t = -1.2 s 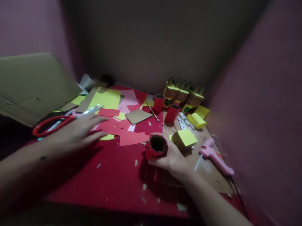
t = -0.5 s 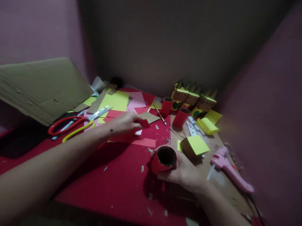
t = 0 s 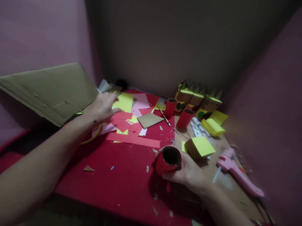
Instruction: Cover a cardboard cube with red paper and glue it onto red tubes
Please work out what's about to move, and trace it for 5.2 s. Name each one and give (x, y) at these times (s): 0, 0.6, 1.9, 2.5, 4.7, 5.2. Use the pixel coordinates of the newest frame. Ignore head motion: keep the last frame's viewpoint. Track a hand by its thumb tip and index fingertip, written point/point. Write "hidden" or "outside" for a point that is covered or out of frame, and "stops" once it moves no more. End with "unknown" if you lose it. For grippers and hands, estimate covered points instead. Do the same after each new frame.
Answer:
red paper-covered tube: (168, 160) (168, 158) (158, 135) (157, 137) (157, 146) (158, 142)
cardboard cube with yellow top: (200, 149) (200, 149) (200, 149) (197, 147) (158, 125) (156, 117)
long red paper strip: (134, 139) (108, 118) (104, 117) stops
left hand: (123, 111)/(121, 108) (109, 118)/(104, 124) (162, 150)/(159, 137) (160, 151)/(161, 136) (147, 142)/(154, 116) (156, 134)/(156, 112)
right hand: (160, 179)/(162, 159) (158, 173)/(162, 157) (186, 156)/(181, 155) (206, 156)/(193, 133) (157, 145)/(163, 116) (154, 144)/(160, 120)

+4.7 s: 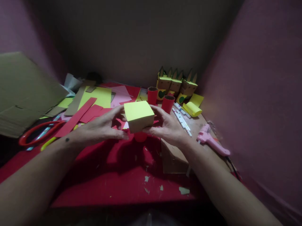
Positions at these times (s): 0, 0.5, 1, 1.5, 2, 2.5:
cardboard cube with yellow top: (139, 116) (137, 108) (140, 114) stops
left hand: (130, 134)/(134, 108) (137, 124)/(135, 103) (139, 129)/(139, 107) (138, 130)/(140, 108) (142, 134)/(139, 106) (143, 133)/(141, 110)
right hand: (138, 134)/(143, 106) (137, 135)/(141, 110) (133, 136)/(140, 111) (135, 134)/(147, 100) (135, 133)/(143, 107) (135, 134)/(143, 107)

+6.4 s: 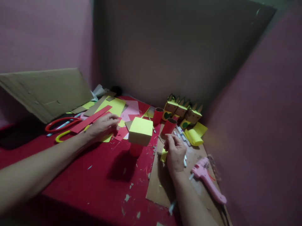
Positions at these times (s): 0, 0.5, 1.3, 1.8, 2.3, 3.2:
red paper-covered tube: (136, 149) (136, 149) (136, 149) (136, 149) (154, 140) (176, 146)
cardboard cube with yellow top: (141, 131) (141, 131) (141, 132) (172, 133) (199, 141) (152, 160)
left hand: (122, 124)/(117, 119) (119, 122)/(114, 119) (127, 131)/(124, 130) (128, 141)/(130, 126) (157, 154)/(157, 143) (144, 129)/(145, 126)
right hand: (168, 135)/(164, 137) (168, 135)/(165, 138) (138, 143)/(151, 120) (172, 144)/(181, 122) (196, 152)/(208, 131) (151, 174)/(160, 144)

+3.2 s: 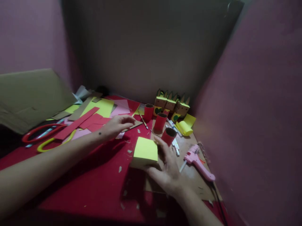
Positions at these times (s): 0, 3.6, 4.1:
cardboard cube with yellow top: (145, 154) (131, 159) (131, 159)
red paper rectangle: (93, 121) hidden (95, 106)
right hand: (145, 167)/(151, 138) (146, 152)/(140, 151) (147, 153)/(142, 152)

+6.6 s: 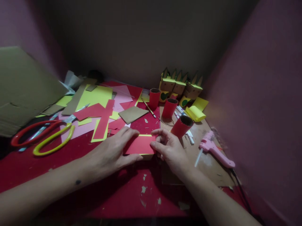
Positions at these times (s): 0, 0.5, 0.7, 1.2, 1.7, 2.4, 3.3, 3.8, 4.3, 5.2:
cardboard cube with yellow top: (146, 156) (146, 156) (146, 156) (146, 156) (141, 152) stops
red paper rectangle: (140, 145) (139, 146) (138, 146) (108, 108) (103, 110) (99, 113) (92, 105) (83, 102) (101, 114) (103, 107)
notched red paper scrap: (89, 112) (89, 112) (89, 112) hidden hidden hidden hidden (91, 107) (104, 119) (117, 122)
left hand: (143, 153)/(139, 140) (144, 155)/(140, 134) (138, 153)/(135, 130) (100, 111)/(96, 103) unknown
right hand: (149, 142)/(152, 135) (147, 144)/(152, 136) (149, 140)/(153, 135) (154, 138)/(153, 135) (142, 160)/(145, 135) (144, 160)/(143, 137) (145, 161)/(143, 138) (146, 160)/(143, 138) stops

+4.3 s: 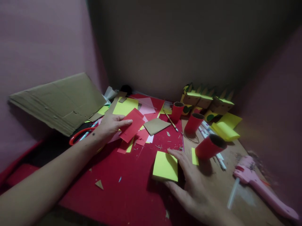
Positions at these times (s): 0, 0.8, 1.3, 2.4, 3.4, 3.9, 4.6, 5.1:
red paper rectangle: (132, 124) (133, 118) (146, 123) hidden (161, 164) (161, 167) stops
notched red paper scrap: (134, 129) (144, 133) stops
left hand: (135, 121)/(135, 125) (133, 118)/(135, 119) (144, 123)/(143, 122) unknown
right hand: (171, 176)/(169, 152) (172, 177)/(169, 151) (173, 173)/(173, 148) (188, 152)/(187, 166) (175, 167)/(172, 154) (176, 167)/(172, 154) (174, 165)/(171, 153) (170, 168)/(167, 156)

